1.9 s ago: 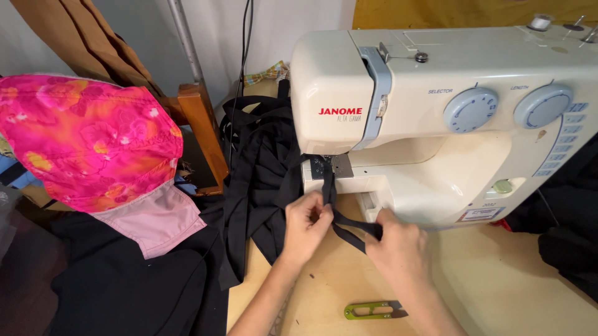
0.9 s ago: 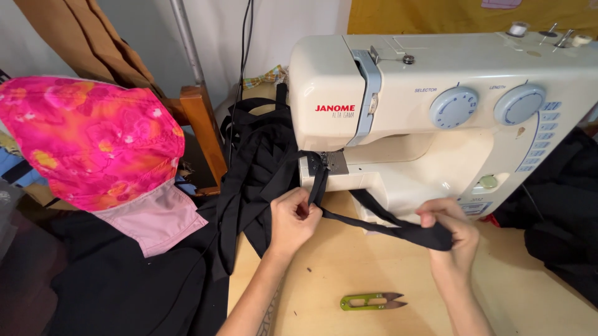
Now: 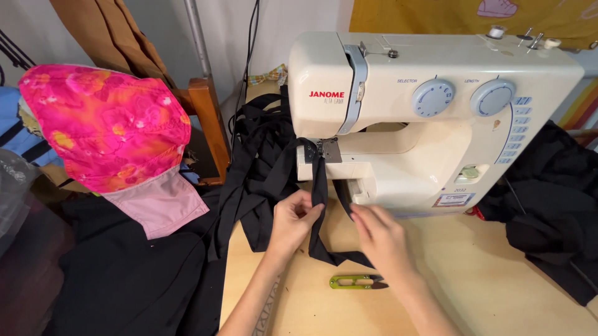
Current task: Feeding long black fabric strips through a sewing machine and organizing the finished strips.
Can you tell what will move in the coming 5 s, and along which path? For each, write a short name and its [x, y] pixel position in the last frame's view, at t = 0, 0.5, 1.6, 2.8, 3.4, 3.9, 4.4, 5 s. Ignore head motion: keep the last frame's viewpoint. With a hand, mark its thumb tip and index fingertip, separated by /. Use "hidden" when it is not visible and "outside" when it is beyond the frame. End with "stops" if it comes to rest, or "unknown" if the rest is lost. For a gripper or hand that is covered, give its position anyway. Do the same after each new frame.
left hand: [321, 207]/[319, 208] [312, 219]/[320, 196] [312, 220]/[319, 224] [312, 217]/[321, 212] [316, 218]/[324, 216] [317, 218]/[328, 211] [315, 219]/[321, 214] [322, 222]/[333, 211]
right hand: [355, 217]/[355, 208] [339, 221]/[341, 223] [350, 216]/[336, 203] [336, 216]/[343, 212] [349, 245]/[378, 259] [343, 206]/[348, 191] [355, 211]/[354, 207] [407, 295]/[400, 303]

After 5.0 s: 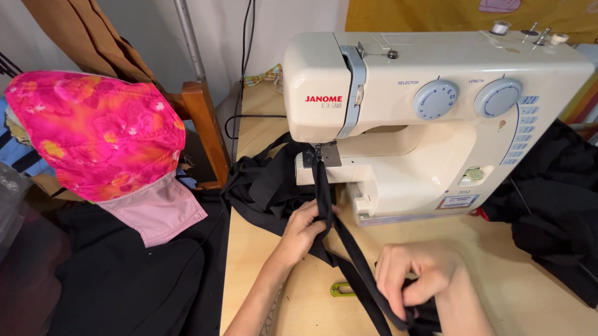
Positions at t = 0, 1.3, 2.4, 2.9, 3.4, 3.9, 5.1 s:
left hand: [323, 226]/[334, 215] [321, 225]/[330, 226] [318, 223]/[327, 221] [318, 224]/[335, 206] [317, 222]/[328, 210] [317, 224]/[329, 210] [320, 221]/[327, 204]
right hand: [413, 303]/[405, 311] [518, 196]/[497, 207] [448, 203]/[439, 204] [341, 217]/[341, 195] [460, 183]/[461, 185] [346, 214]/[347, 200] [402, 202]/[401, 199]

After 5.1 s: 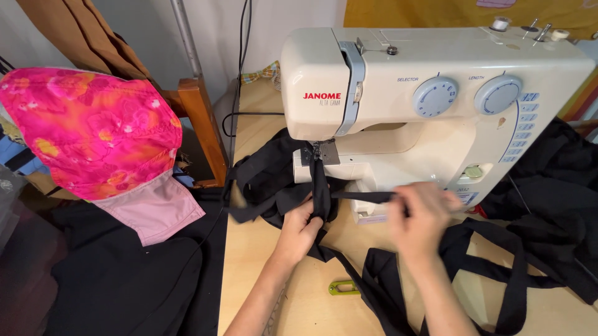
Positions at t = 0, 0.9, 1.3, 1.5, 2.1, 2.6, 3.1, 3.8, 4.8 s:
long black fabric strip: [321, 201] [317, 200] [320, 200] [320, 200] [319, 200] [315, 198] [313, 195] [314, 198] [309, 194]
left hand: [318, 219]/[325, 202] [310, 216]/[320, 201] [316, 220]/[324, 209] [315, 219]/[325, 210] [314, 217]/[320, 206] [311, 216]/[318, 206] [306, 213]/[311, 194] [307, 216]/[314, 199] [301, 207]/[301, 204]
right hand: [400, 200]/[399, 197] [410, 202]/[407, 200] [348, 215]/[345, 188] [337, 211]/[333, 200] [418, 206]/[420, 181] [391, 206]/[393, 200] [484, 188]/[482, 180] [363, 209]/[361, 194] [457, 183]/[462, 174]

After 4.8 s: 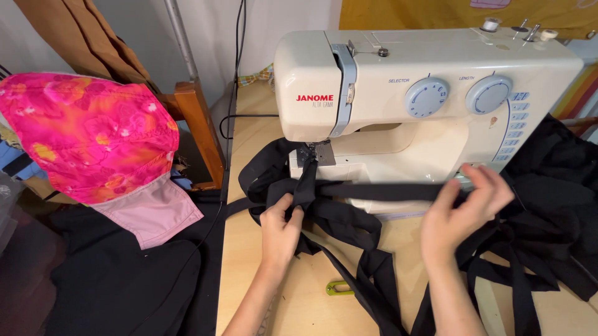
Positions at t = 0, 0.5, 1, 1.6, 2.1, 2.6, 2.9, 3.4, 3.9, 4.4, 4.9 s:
long black fabric strip: [306, 196] [314, 199] [312, 199] [313, 199] [310, 199] [310, 198] [313, 200] [312, 199] [316, 201] [315, 204] [312, 207]
left hand: [298, 209]/[299, 206] [314, 212]/[320, 207] [307, 213]/[308, 201] [308, 214]/[314, 199] [301, 213]/[304, 203] [304, 211]/[310, 200] [307, 212]/[307, 206] [303, 211]/[305, 203] [312, 214]/[321, 201] [308, 215]/[319, 202] [296, 207]/[299, 202]
right hand: [453, 183]/[457, 174] [338, 223]/[337, 214] [461, 213]/[450, 210] [330, 218]/[329, 199] [464, 212]/[454, 211] [331, 220]/[329, 200] [371, 207]/[368, 206] [455, 200]/[447, 195] [332, 220]/[331, 199] [427, 185]/[425, 176] [456, 192]/[464, 167]

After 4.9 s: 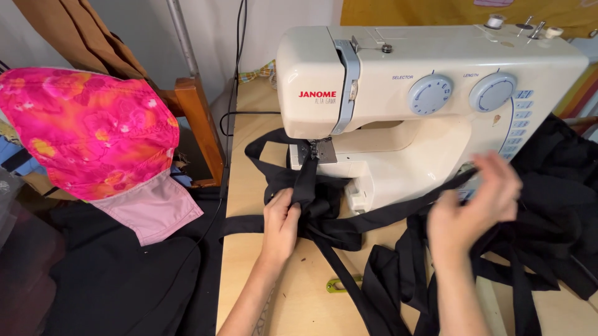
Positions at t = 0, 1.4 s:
right hand: [456, 189]/[465, 165] [476, 198]/[478, 188]

